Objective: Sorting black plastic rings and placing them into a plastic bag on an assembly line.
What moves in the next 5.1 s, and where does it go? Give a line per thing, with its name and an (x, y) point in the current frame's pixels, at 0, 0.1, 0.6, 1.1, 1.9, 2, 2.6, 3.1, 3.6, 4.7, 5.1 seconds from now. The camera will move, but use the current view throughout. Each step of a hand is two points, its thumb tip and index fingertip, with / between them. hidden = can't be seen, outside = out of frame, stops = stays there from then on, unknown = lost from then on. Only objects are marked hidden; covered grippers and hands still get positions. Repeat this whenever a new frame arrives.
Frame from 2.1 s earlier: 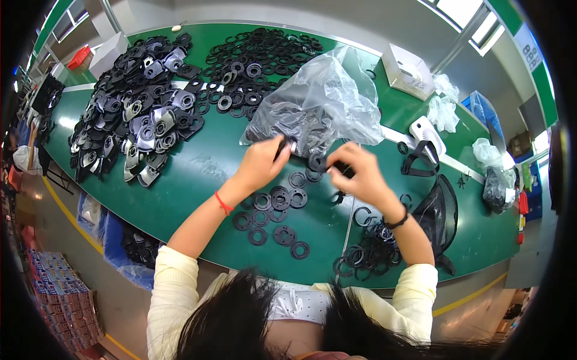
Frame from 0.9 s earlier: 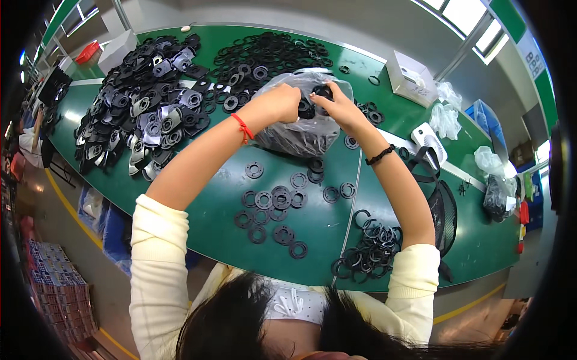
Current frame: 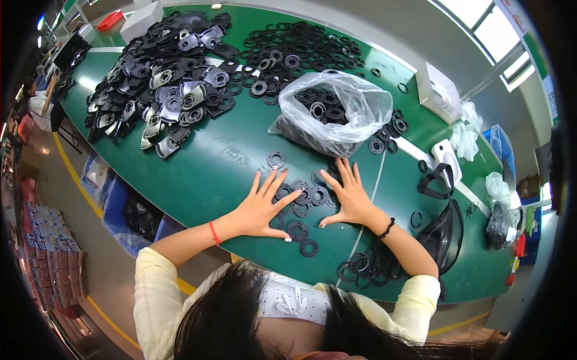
handful of black flat rings: (302, 200) (305, 199) (306, 192) (322, 177) (364, 81) (355, 93) (346, 92) (339, 99) hidden hidden hidden
handful of black flat rings: hidden hidden hidden hidden hidden hidden hidden (302, 199) (302, 199) (339, 131) (341, 96)
left hand: (288, 237)/(299, 192) (291, 232)/(301, 190) (296, 213)/(292, 200) (315, 183)/(306, 179) (364, 57)/(372, 71) (364, 73)/(360, 84) (333, 81)/(318, 64) (310, 106)/(308, 99) (280, 211)/(287, 153) (314, 129)/(310, 126) (324, 82)/(323, 79)
right hand: (321, 225)/(321, 172) (315, 226)/(310, 176) (309, 199)/(312, 175) (331, 175)/(329, 169) (357, 104)/(363, 103) (346, 115)/(349, 111) (347, 82)/(348, 81) (350, 114)/(360, 74) (313, 262)/(298, 222) (331, 136)/(344, 120) (342, 99)/(353, 79)

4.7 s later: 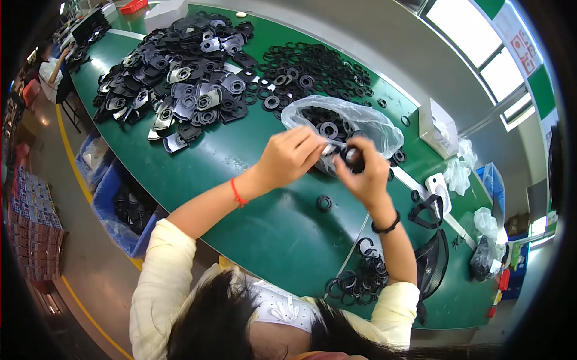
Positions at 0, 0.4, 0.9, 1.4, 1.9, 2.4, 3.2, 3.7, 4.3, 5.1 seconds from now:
handful of black flat rings: (343, 153) (348, 121) hidden hidden hidden hidden hidden hidden hidden hidden
handful of black flat rings: hidden hidden (388, 160) (388, 160) (369, 158) (360, 183) (352, 194) (348, 199) (393, 188) (346, 121)
left hand: (322, 148)/(319, 145) (335, 106)/(335, 103) (299, 179)/(300, 168) (289, 189)/(298, 180) (302, 190)/(319, 186) (348, 208)/(364, 191) (346, 220)/(358, 183) (339, 210)/(348, 193) (313, 173)/(313, 167) (333, 123)/(340, 101)
right hand: (336, 157)/(350, 144) (349, 124)/(362, 106) (321, 211)/(324, 200) (409, 112)/(410, 109) (372, 140)/(383, 129) (360, 180)/(368, 164) (351, 213)/(367, 180) (353, 208)/(361, 193) (411, 172)/(394, 170) (359, 115)/(365, 107)

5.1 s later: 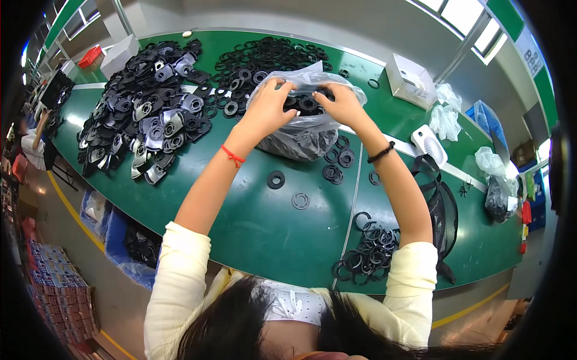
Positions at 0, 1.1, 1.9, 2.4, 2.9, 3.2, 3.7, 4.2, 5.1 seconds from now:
clear plastic bag of rings: (300, 115) (300, 115) (300, 115) (300, 115) (300, 115) (300, 115) (300, 115) (300, 115) (304, 85)
handful of black flat rings: (337, 160) (314, 164) (307, 186) (308, 164) (319, 158) (326, 94) hidden hidden hidden
left hand: (292, 109)/(292, 86) (311, 176)/(299, 146) (302, 199)/(302, 174) (298, 168)/(300, 158) (313, 95)/(317, 80) (293, 107)/(302, 90) (202, 117)/(202, 109) (223, 117)/(220, 105) (251, 41)/(253, 47)
right hand: (315, 93)/(321, 83) (316, 171)/(327, 145) (314, 194)/(311, 179) (309, 173)/(316, 164) (308, 159)/(317, 156) (325, 82)/(329, 90) (318, 105)/(324, 103) (341, 173)/(349, 160) (396, 42)/(382, 41)

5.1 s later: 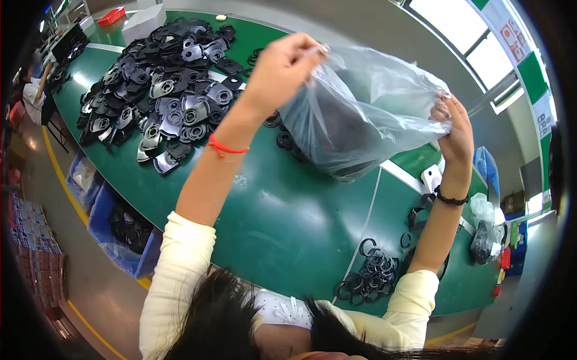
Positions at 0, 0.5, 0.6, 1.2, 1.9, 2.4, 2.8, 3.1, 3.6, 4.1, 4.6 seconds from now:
clear plastic bag of rings: (356, 112) (251, 150) (225, 148) (198, 133) stops
bunch of thin black rings: hidden hidden hidden (343, 147) (328, 120) (322, 123) (353, 122) (344, 142) (319, 147) (312, 176) (323, 176)
left hand: (324, 53)/(323, 60) (180, 85)/(186, 88) (159, 88)/(165, 88) (325, 208)/(334, 187) (258, 99)/(240, 83) (242, 95)/(235, 89) (309, 125)/(308, 107) (311, 122)/(308, 124) (288, 106)/(283, 109) (284, 104)/(290, 113) (297, 122)/(298, 123)
right hand: (447, 97)/(435, 91) (362, 138)/(345, 131) (345, 145)/(341, 128) (339, 145)/(344, 141) (330, 117)/(327, 110) (323, 117)/(324, 112) (347, 119)/(345, 113) (337, 139)/(336, 130) (313, 139)/(317, 129) (300, 180)/(302, 163) (320, 174)/(314, 165)

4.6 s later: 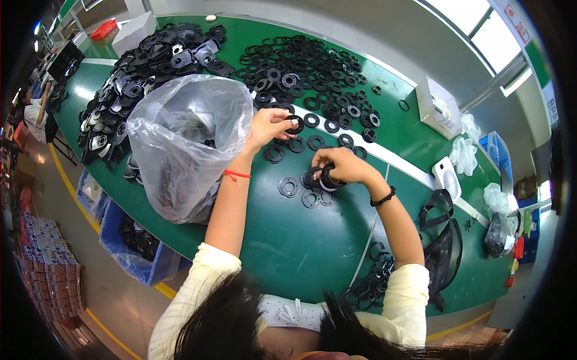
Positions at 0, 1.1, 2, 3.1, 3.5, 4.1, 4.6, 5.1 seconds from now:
bunch of thin black rings: (326, 177) (325, 162) (369, 122) (338, 112) (341, 121) (341, 131) (330, 130) (293, 163)
left hand: (295, 122)/(297, 122) (297, 149)/(301, 144) (276, 120)/(261, 99) (258, 167)/(321, 224) (155, 332)/(281, 327) (137, 337)/(275, 330) (176, 350)/(278, 305) (96, 283)/(243, 334)
right hand: (323, 175)/(317, 166) (314, 153)/(310, 150) (363, 108)/(359, 104) (342, 112)/(334, 106) (344, 118)/(336, 112) (338, 129)/(335, 121) (330, 130)/(318, 128) (291, 160)/(293, 148)

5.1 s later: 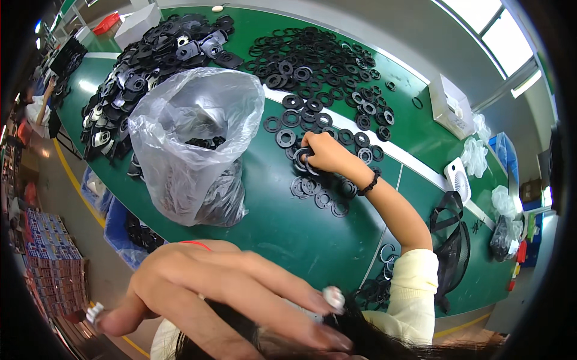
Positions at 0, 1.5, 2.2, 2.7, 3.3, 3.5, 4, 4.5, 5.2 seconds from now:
bunch of thin black rings: (306, 160) (375, 111) (347, 144) (351, 106) (342, 106) (356, 119) (395, 113) (409, 230) (405, 245)
left hand: (107, 318)/outside (297, 128)/(287, 111) (328, 121)/(326, 126) (322, 135)/(316, 112) (305, 124)/(304, 107) (313, 132)/(315, 112) (294, 123)/(284, 103) (304, 148)/(297, 142) (303, 209)/(305, 186)
right hand: (303, 158)/(306, 145) (369, 93)/(347, 89) (337, 135)/(335, 131) (347, 102)/(339, 92) (345, 102)/(340, 96) (356, 114)/(351, 109) (390, 103)/(385, 97) (414, 229)/(405, 221) (421, 253)/(414, 229)

